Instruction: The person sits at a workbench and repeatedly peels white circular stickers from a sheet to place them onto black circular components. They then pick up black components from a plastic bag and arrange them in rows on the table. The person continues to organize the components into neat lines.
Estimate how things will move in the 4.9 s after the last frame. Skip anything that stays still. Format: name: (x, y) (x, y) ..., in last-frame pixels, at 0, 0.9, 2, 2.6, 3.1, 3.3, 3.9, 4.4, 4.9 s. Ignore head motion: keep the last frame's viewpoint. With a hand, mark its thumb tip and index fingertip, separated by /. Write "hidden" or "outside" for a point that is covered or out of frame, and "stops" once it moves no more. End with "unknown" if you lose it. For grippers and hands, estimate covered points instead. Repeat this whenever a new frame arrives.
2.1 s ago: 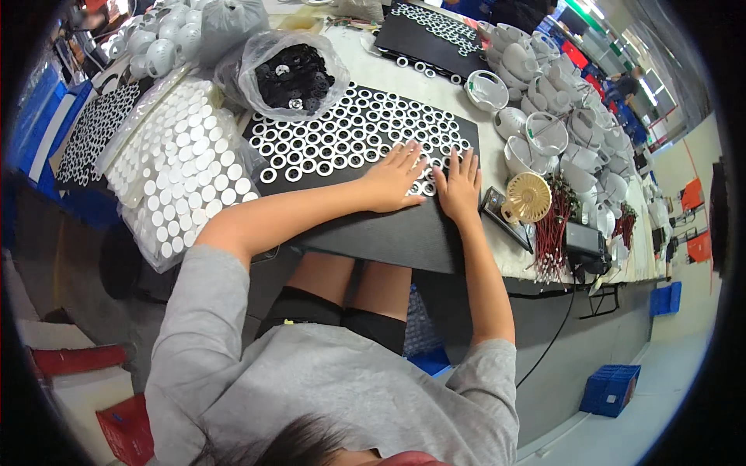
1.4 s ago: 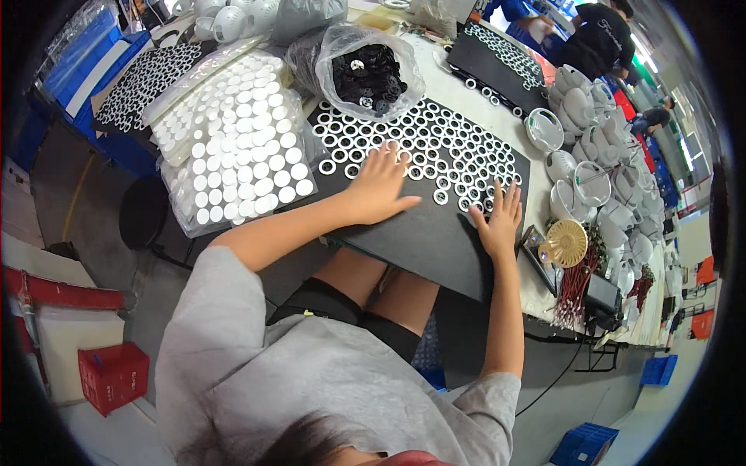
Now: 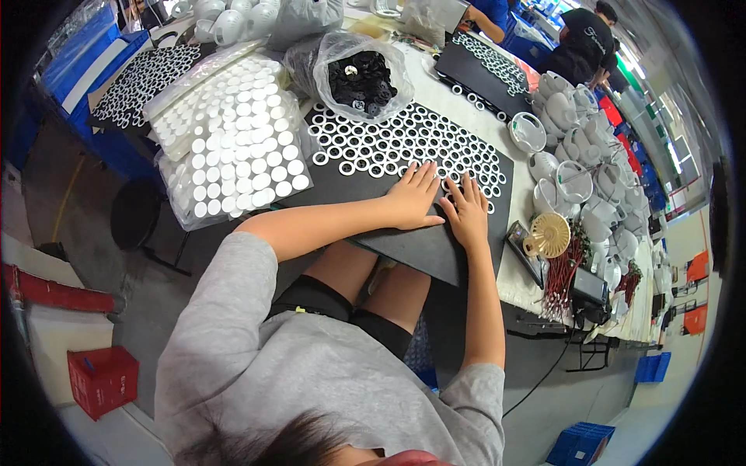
handful of black round components: hidden (354, 85) (373, 98) (421, 211) (404, 205) (404, 206) (405, 203) stops
left hand: (439, 221)/(435, 175) (366, 91)/(360, 73) (389, 102)/(383, 90) (423, 221)/(427, 201) (386, 205)/(393, 176) (374, 228)/(388, 202) (389, 240)/(396, 222) (393, 245)/(396, 233) (384, 242)/(393, 225)
right hand: (441, 200)/(449, 179) (455, 198)/(468, 183) (458, 200)/(463, 192) (456, 210)/(461, 196) (428, 230)/(437, 208) (438, 237)/(444, 223) (431, 233)/(435, 218) (448, 234)/(451, 227) (417, 229)/(420, 218)

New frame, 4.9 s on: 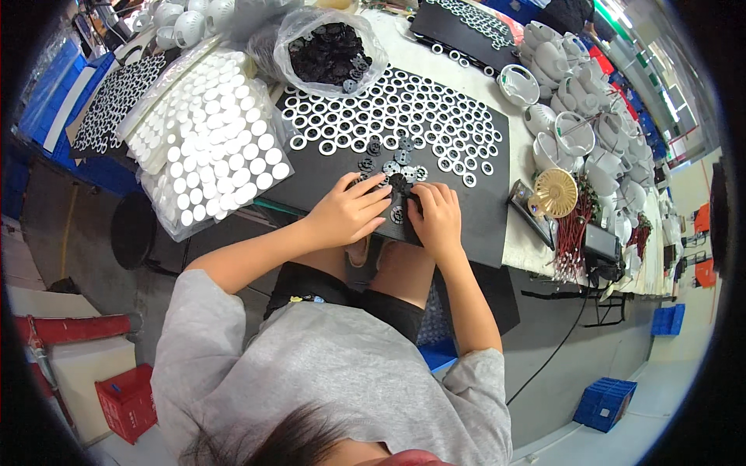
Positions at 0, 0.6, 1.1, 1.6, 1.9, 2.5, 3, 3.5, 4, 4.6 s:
handful of black round components: (394, 172) (399, 169) (387, 177) (380, 183) (380, 183) (388, 183) (388, 182) (367, 184) (374, 189) (380, 188)
left hand: (379, 220)/(386, 201) (394, 200)/(404, 186) (371, 178)/(374, 168) (341, 180)/(335, 173) (361, 175)/(364, 159) (379, 189)/(380, 166) (380, 193)/(386, 170) (360, 160)/(373, 144) (368, 160)/(375, 137) (392, 206)/(396, 172)
right hand: (413, 202)/(415, 190) (430, 205)/(428, 194) (410, 183)/(409, 173) (418, 196)/(418, 188) (419, 185)/(417, 176) (407, 169)/(404, 157) (408, 177)/(409, 170) (385, 168)/(381, 159) (406, 154)/(402, 145) (407, 149)/(405, 141)

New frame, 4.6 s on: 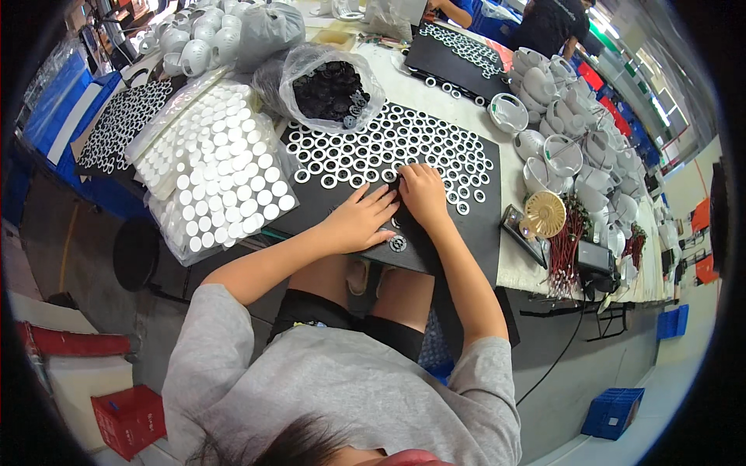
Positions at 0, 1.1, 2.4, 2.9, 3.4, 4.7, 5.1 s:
handful of black round components: (379, 218) (367, 219) (400, 221) (401, 218) (394, 211) (398, 208) (395, 203)
left hand: (390, 235)/(393, 203) (363, 259)/(358, 215) (414, 267)/(415, 222) (411, 251)/(410, 212) (408, 234)/(408, 201) (394, 244)/(384, 201) (390, 269)/(386, 223)
right hand: (404, 181)/(402, 173) (403, 205)/(401, 195) (420, 261)/(425, 239) (422, 245)/(446, 222) (398, 242)/(429, 209) (396, 243)/(428, 208) (395, 228)/(428, 195)

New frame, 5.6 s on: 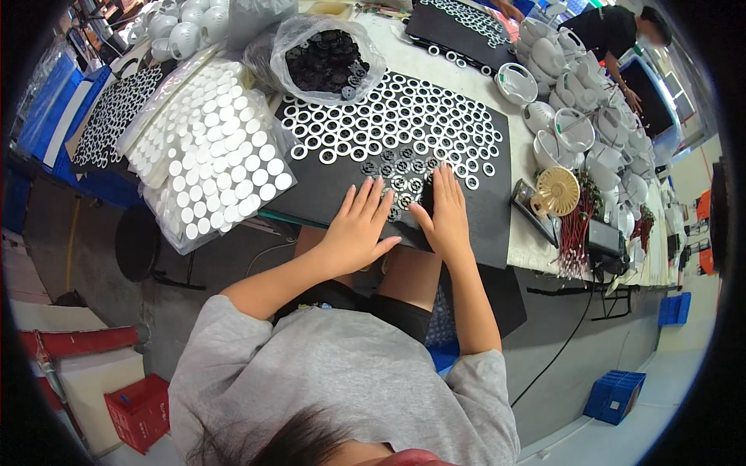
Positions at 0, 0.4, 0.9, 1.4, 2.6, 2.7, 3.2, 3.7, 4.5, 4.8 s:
handful of black round components: hidden hidden hidden (323, 58) (356, 60) (399, 82) (485, 214) (481, 234) (479, 215) (483, 212)
left hand: (395, 240)/(388, 193) (392, 224)/(385, 181) (393, 220)/(387, 177) (346, 74)/(330, 50) (375, 62)/(365, 59) (415, 90)/(405, 86) (492, 220)/(489, 210) (492, 203)/(491, 196) (459, 216)/(469, 208) (462, 213)/(467, 206)
right hand: (407, 205)/(439, 169) (409, 214)/(439, 179) (408, 207)/(435, 174) (428, 205)/(442, 182) (438, 206)/(445, 190) (445, 204)/(451, 189) (498, 219)/(499, 206) (503, 232)/(507, 219) (467, 241)/(477, 236) (478, 234)/(482, 230)

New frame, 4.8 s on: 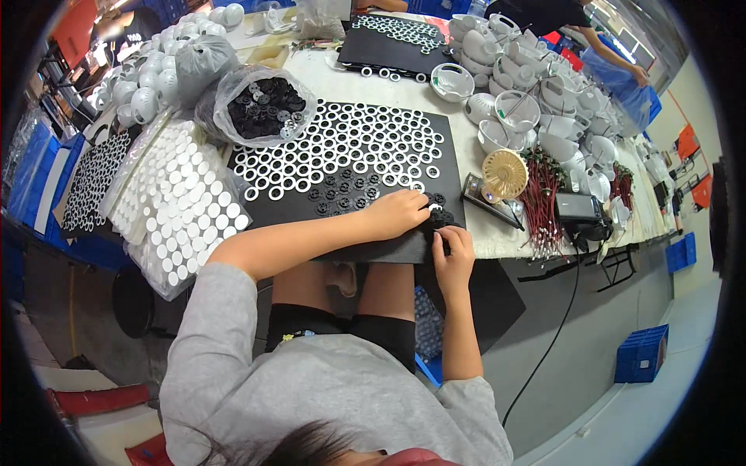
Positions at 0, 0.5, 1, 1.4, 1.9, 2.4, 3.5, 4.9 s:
left hand: (416, 220)/(420, 213) (412, 216)/(404, 212) (370, 240)/(364, 236) (388, 239)/(388, 230) (413, 221)/(419, 212) (408, 222)/(418, 213) (403, 193)/(398, 185) (407, 264)/(409, 217)
right hand: (435, 236)/(439, 232) (413, 244)/(418, 241) (418, 233)/(416, 221) (406, 215)/(407, 207) (433, 207)/(432, 194) (438, 192)/(437, 183) (436, 221)/(438, 213) (435, 214)/(438, 208)

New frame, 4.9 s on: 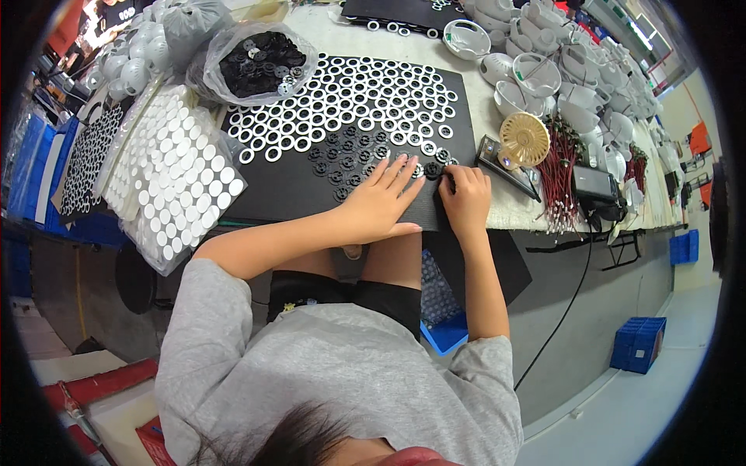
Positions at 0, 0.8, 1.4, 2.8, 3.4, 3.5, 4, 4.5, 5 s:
handful of black round components: (439, 170) (442, 184) (443, 183) (469, 202) stops
left hand: (416, 230)/(419, 179) (410, 198)/(413, 162) (391, 184)/(402, 160) (441, 210)/(452, 193) (423, 210)/(426, 202) (418, 209)/(420, 200) (429, 198)/(433, 186) (456, 189)/(455, 185) (458, 188)/(457, 182)
right hand: (446, 177)/(450, 171) (434, 189)/(435, 182) (439, 179)/(441, 170) (492, 213)/(490, 202) (477, 220)/(483, 211) (465, 217)/(470, 208) (455, 218)/(463, 208) (459, 211)/(469, 210) (463, 210)/(471, 207)

